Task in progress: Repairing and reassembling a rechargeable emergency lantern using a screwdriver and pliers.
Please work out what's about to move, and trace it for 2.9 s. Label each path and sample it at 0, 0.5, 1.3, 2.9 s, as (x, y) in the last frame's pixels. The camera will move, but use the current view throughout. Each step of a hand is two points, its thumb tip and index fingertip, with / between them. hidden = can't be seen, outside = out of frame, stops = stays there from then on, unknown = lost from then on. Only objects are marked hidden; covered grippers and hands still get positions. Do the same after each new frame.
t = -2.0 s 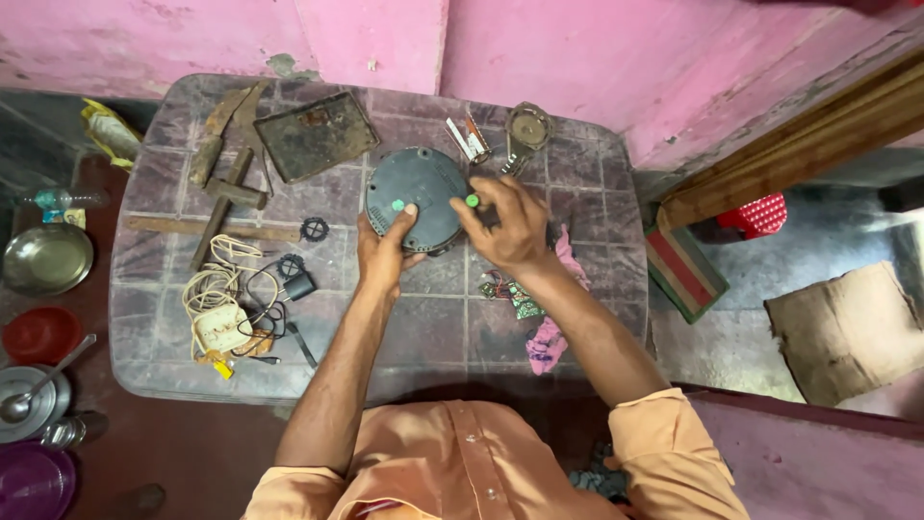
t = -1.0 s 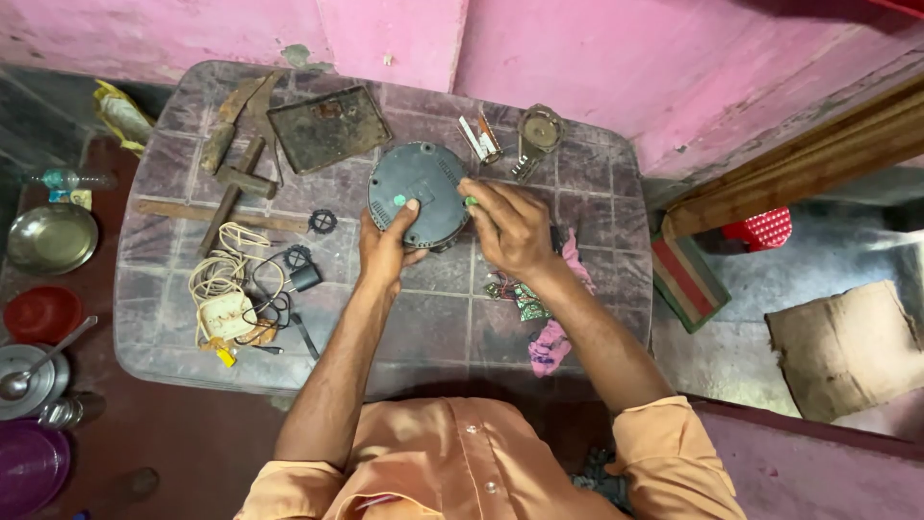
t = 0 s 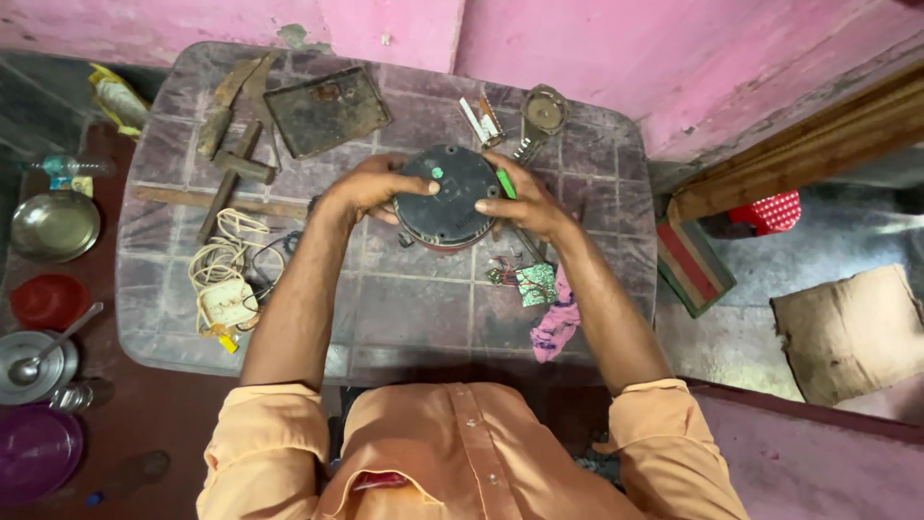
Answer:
red and black rechargeable lantern: (445, 201) (447, 189) (459, 188) (433, 236)
green-handled screwdriver: (502, 178) (504, 190) (514, 213) (475, 310)
left hand: (431, 188)/(424, 173) (448, 238)/(397, 217) (462, 210)/(406, 191) (421, 312)/(441, 254)
right hand: (481, 208)/(482, 156) (469, 197)/(489, 171) (474, 218)/(505, 196) (455, 314)/(462, 303)

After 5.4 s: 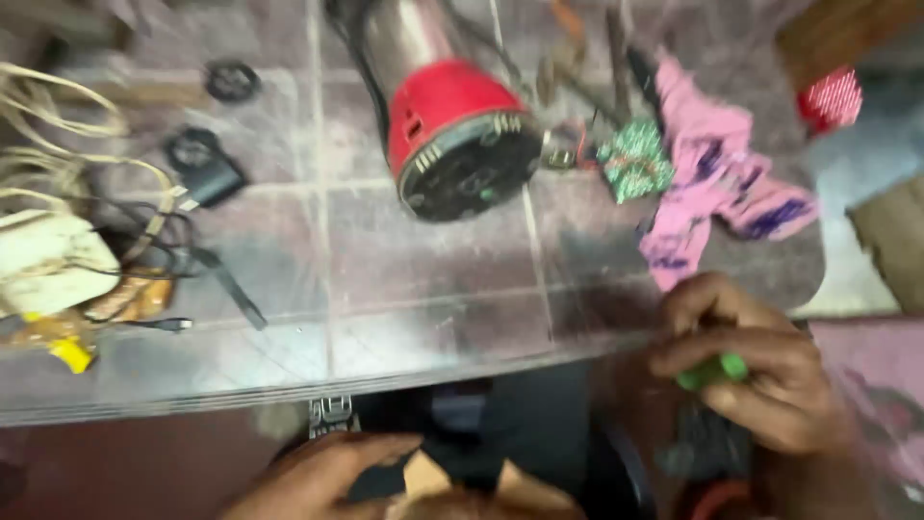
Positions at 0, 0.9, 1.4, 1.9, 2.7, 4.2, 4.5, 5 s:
red and black rechargeable lantern: (437, 94) (469, 172) (462, 177) (450, 189) (423, 189) (422, 176) stops
green-handled screwdriver: (696, 376) (559, 285) (560, 328) (529, 319) (518, 317) (506, 294) (502, 288) (497, 278)
left hand: outside/(394, 462) (508, 248)/(512, 184) (502, 265)/(491, 201) (501, 272)/(487, 207) (493, 264)/(475, 207) (486, 261)/(473, 204) stops
right hand: (707, 395)/(661, 366) (550, 302)/(549, 279) (559, 352)/(560, 342) (526, 330)/(522, 325) (505, 315)/(511, 311) (501, 300)/(494, 264) (504, 296)/(488, 252) (502, 296)/(490, 267)

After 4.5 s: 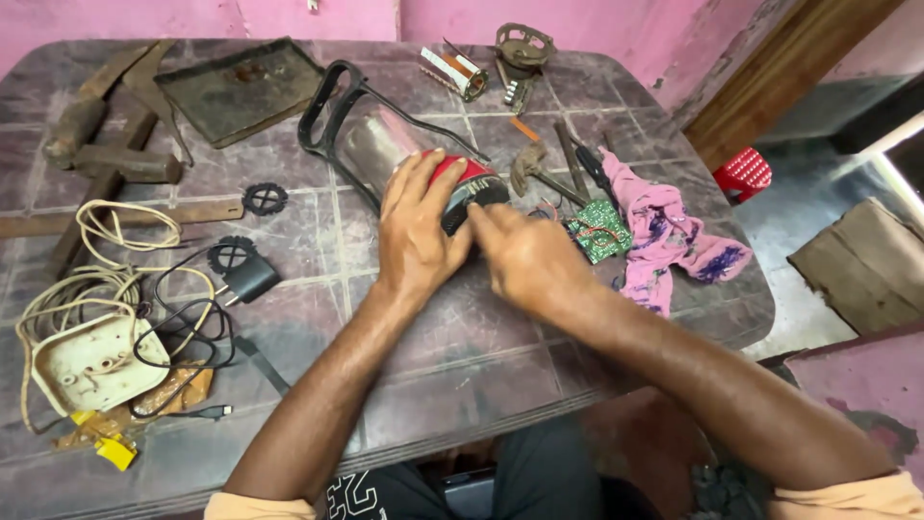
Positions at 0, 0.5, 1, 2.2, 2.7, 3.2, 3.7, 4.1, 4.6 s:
right hand: (492, 248)/(474, 209) (491, 239)/(478, 211) (491, 229)/(480, 202) (481, 231)/(474, 201) (488, 217)/(482, 194) (484, 215)/(470, 199) (485, 241)/(469, 202) (485, 212)/(474, 197) (485, 242)/(472, 204)

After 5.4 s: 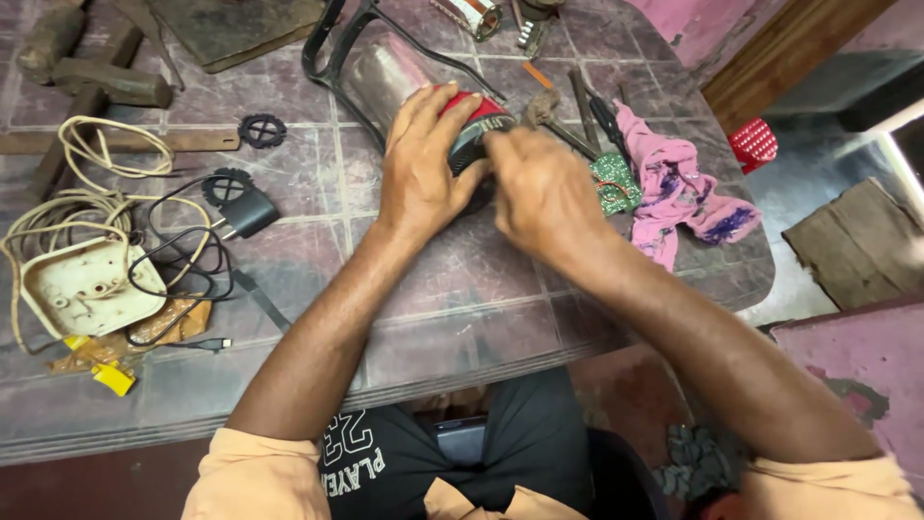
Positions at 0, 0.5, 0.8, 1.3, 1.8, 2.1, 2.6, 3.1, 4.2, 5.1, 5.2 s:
red and black rechargeable lantern: (420, 90) (419, 94) (425, 91) (429, 106) (436, 110) (438, 114) (436, 119) (430, 116) stops
green-handled screwdriver: hidden (503, 166) (508, 164) (543, 164) (535, 181) (526, 201) (503, 220) (479, 195) hidden (489, 196) (492, 200)
left hand: (484, 165)/(472, 98) (491, 164)/(472, 100) (485, 181)/(480, 91) (453, 211)/(419, 89) (481, 187)/(461, 112) (493, 189)/(455, 107) (493, 178)/(453, 114) (491, 176)/(456, 107) (480, 191)/(465, 103) (472, 187)/(459, 98) (474, 188)/(459, 100)
right hand: (504, 174)/(492, 146) (500, 168)/(486, 147) (508, 164)/(499, 140) (535, 159)/(537, 140) (525, 177)/(530, 159) (536, 202)/(535, 178) (512, 235)/(507, 217) (491, 219)/(474, 185) (487, 214)/(471, 177) (480, 201)/(479, 181) (489, 206)/(479, 178)

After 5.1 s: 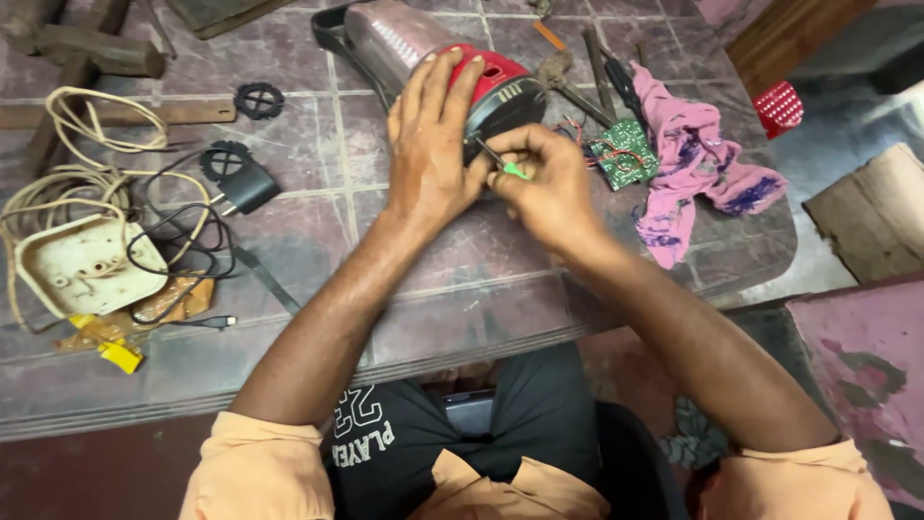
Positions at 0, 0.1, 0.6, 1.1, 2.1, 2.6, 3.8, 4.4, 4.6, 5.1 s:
right hand: (494, 170)/(494, 150) (505, 175)/(494, 145) (496, 166)/(484, 144) (509, 194)/(486, 144) (500, 169)/(502, 161) (500, 167)/(513, 157) (490, 166)/(507, 145) (494, 153)/(500, 138) (491, 147)/(497, 140) (488, 159)/(496, 158)

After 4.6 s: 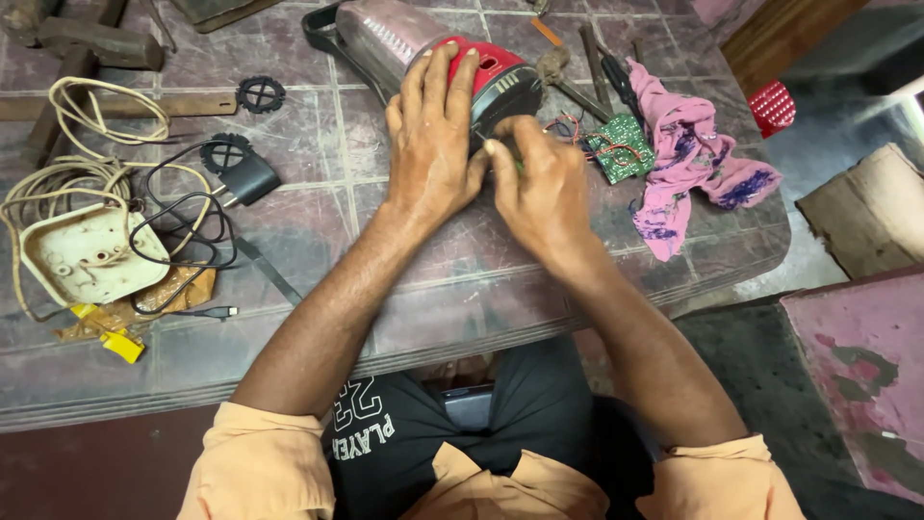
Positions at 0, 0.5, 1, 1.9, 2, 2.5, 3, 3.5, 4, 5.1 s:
red and black rechargeable lantern: (432, 65) (431, 63) (431, 64) (432, 64) (433, 63) (433, 64) (460, 81) (465, 60) (458, 54) (441, 72)
green-handled screwdriver: (508, 156) (495, 152) (505, 158) (506, 158) (508, 158) (609, 115) (582, 123) (562, 115) (534, 138) (542, 126)
left hand: (486, 151)/(466, 51) (483, 157)/(465, 51) (482, 155)/(465, 51) (483, 153)/(466, 50) (483, 154)/(466, 50) (491, 153)/(466, 50) (486, 191)/(484, 58) (501, 153)/(438, 102) (481, 129)/(444, 60) (485, 159)/(472, 59)
right hand: (491, 140)/(498, 133) (488, 152)/(497, 151) (489, 151)/(497, 150) (490, 152)/(488, 139) (491, 151)/(490, 141) (567, 133)/(575, 84) (532, 128)/(565, 87) (515, 119)/(555, 60) (509, 126)/(510, 118) (521, 121)/(520, 102)

